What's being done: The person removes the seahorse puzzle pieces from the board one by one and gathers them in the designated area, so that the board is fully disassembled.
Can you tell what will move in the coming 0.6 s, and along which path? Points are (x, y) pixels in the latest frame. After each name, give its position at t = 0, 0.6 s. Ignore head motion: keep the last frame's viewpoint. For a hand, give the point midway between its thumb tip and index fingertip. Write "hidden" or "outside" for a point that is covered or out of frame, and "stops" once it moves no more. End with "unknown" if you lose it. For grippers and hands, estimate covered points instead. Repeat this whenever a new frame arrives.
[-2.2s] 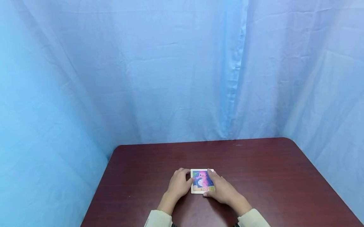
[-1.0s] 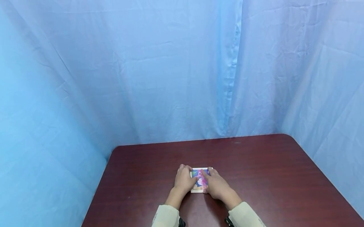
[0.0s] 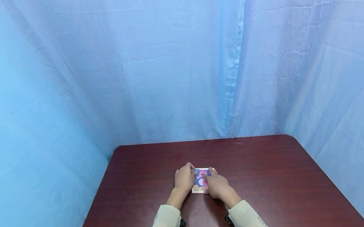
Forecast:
teal and green corner puzzle piece: (196, 172) (185, 173)
left hand: (197, 169) (185, 169)

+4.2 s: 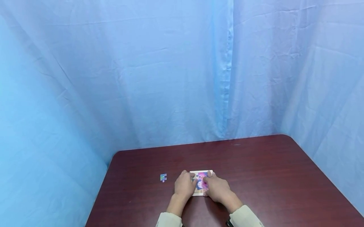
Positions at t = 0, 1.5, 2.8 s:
pink seahorse head puzzle piece: (201, 175) (199, 173) (170, 173)
left hand: (199, 176) (199, 174) (168, 173)

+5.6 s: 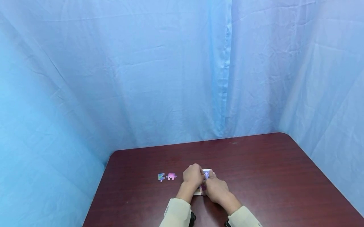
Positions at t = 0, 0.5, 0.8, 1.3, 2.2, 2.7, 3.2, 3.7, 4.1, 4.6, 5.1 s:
blue and purple corner puzzle piece: (206, 175) (201, 171) (195, 170) (181, 174) stops
blue edge puzzle piece with white tab: (194, 182) (194, 182) (194, 182) (194, 182) (194, 182) (194, 182) (194, 182) (195, 182) (195, 182) (193, 183) (179, 185)
left hand: (206, 175) (201, 172) (196, 171) (182, 173) (186, 177) (196, 181) (197, 180) (197, 181) (194, 180) (194, 178) (180, 181)

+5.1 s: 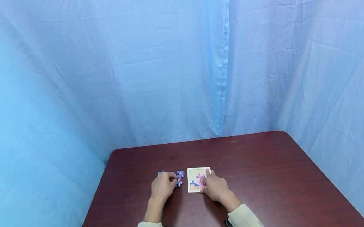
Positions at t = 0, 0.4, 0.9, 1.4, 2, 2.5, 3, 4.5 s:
blue edge puzzle piece with white tab: (178, 183) (167, 185) (161, 186) stops
left hand: (179, 178) (168, 181) (161, 181) (165, 179) (188, 179) (201, 177) stops
right hand: (204, 185) (204, 185) (204, 185) (204, 185) (205, 188) (205, 185) (206, 181) (208, 177)

